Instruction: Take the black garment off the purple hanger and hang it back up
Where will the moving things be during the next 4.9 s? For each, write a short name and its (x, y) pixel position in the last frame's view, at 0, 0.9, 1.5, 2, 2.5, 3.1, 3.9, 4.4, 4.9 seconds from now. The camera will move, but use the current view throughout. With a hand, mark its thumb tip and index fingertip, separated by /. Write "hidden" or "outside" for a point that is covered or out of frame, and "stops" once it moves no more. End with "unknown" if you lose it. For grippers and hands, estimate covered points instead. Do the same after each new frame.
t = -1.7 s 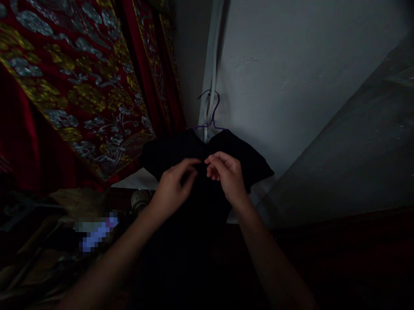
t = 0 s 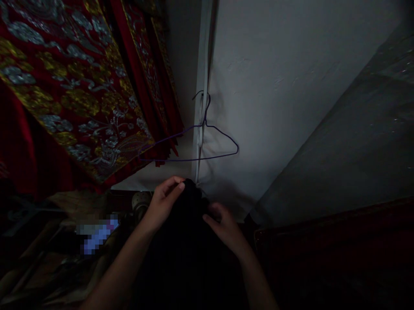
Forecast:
black garment: (189, 241) (202, 241) (190, 226) (190, 226) (193, 221) (203, 212) (208, 212) (213, 214) (223, 214)
purple wire hanger: (202, 133) (202, 133) (202, 133) (202, 133) (216, 132) (206, 129) (205, 126) (214, 125) (218, 117)
right hand: (204, 215)/(205, 210) (225, 180)/(228, 184) (217, 149)/(213, 153) (223, 155)/(228, 164) (229, 160)/(231, 169) (260, 148)/(258, 151) unknown

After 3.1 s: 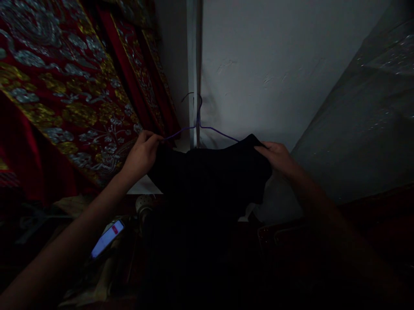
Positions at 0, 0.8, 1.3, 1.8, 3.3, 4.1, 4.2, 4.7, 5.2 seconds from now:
black garment: (201, 211) (206, 211) (209, 212) (216, 211) (202, 209) (190, 202) (191, 199) (196, 199) (196, 204)
purple wire hanger: (198, 132) (197, 129) (207, 127) (207, 120) (189, 130) stops
left hand: (159, 143)/(165, 142) (160, 148)/(161, 142) (176, 131)/(177, 134) (181, 139)/(184, 136) (191, 197)/(203, 182) (201, 215)/(205, 215) (202, 214)/(204, 210) (196, 151)/(179, 147) (199, 157)/(190, 148)

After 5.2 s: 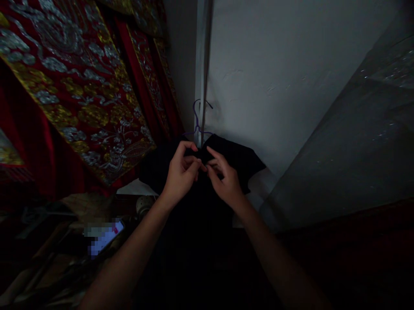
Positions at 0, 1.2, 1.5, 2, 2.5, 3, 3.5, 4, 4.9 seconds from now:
black garment: (199, 207) (201, 209) (206, 210) (208, 210) (180, 229) (189, 246) (193, 249) (208, 244) (186, 225)
left hand: (204, 160)/(195, 152) (198, 186)/(196, 158) (205, 183)/(205, 163) (181, 151)/(183, 143) (153, 171)/(154, 159) (189, 209)/(184, 191) (189, 194)/(199, 185) (190, 216)/(189, 213) (152, 173)/(155, 171)
right hand: (208, 171)/(206, 154) (238, 139)/(240, 144) (281, 158)/(280, 163) (297, 172)/(306, 177) (234, 191)/(234, 192) (197, 191)/(188, 203) (188, 210)/(188, 209) (235, 210)/(234, 205) (223, 165)/(225, 172)

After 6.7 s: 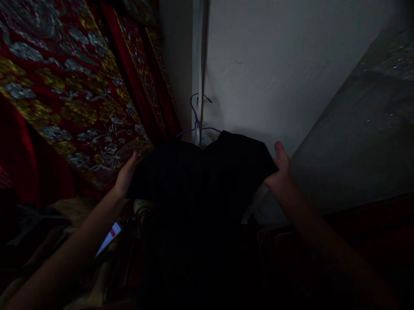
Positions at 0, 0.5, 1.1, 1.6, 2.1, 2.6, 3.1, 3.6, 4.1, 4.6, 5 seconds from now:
black garment: (197, 211) (209, 228) (157, 257) (199, 217) (193, 205) (186, 210) (185, 208) (193, 200) (193, 201) (188, 198) (188, 197)
purple wire hanger: (198, 129) (163, 151) (158, 173) (219, 138) (200, 126) stops
right hand: (274, 139)/(245, 149) (257, 142)/(226, 168) (198, 191)/(193, 158) (240, 178)/(246, 150) (227, 165)/(229, 133) (206, 198)/(204, 206) (205, 209)/(205, 221) (200, 220)/(204, 228) (197, 217)/(197, 230) (206, 175)/(204, 180) (204, 154)/(202, 158)

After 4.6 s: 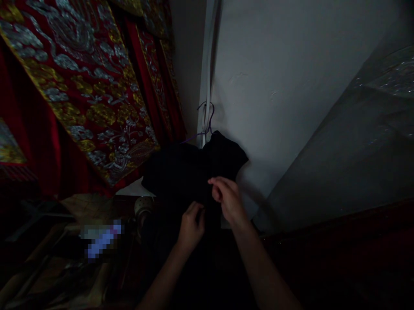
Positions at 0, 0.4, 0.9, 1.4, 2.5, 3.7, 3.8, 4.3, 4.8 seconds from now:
black garment: (193, 198) (193, 198) (202, 208) (198, 207) (202, 207) (196, 206) (194, 205) (197, 207) (197, 223)
left hand: (204, 211)/(209, 212) (205, 210)/(210, 207) (196, 163)/(201, 159) (196, 161)/(203, 148) (206, 157)/(208, 160) (157, 145)/(158, 150) (157, 146)/(156, 149) (151, 159)/(155, 158) (174, 185)/(175, 188)
right hand: (212, 177)/(209, 182) (210, 157)/(208, 161) (199, 164)/(201, 172) (205, 147)/(203, 164) (210, 159)/(212, 165) (203, 190)/(205, 194) (202, 195)/(205, 199) (200, 202)/(204, 206) (215, 209)/(217, 215)

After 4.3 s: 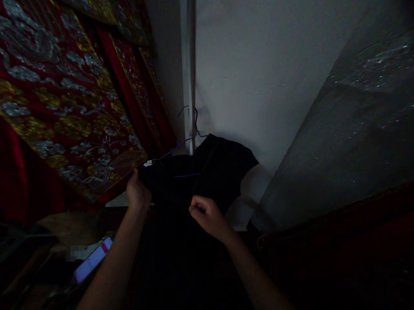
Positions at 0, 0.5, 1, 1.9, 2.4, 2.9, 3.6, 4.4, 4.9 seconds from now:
black garment: (188, 215) (189, 233) (200, 259) (200, 237) (186, 236) (193, 233) (189, 230) (207, 220) (214, 218)
left hand: (138, 168)/(142, 167) (163, 194)/(165, 196) (211, 223)/(211, 229) (178, 220)/(176, 223) (164, 217)/(156, 226) (153, 181)/(153, 187) (153, 161)/(164, 156) (147, 153)/(149, 161) (157, 154)/(161, 155)
right hand: (189, 210)/(194, 214) (206, 215)/(208, 222) (219, 204)/(201, 207) (241, 170)/(241, 158) (208, 170)/(206, 173) (228, 175)/(232, 181) (236, 177)/(236, 155) (252, 163)/(250, 161) unknown

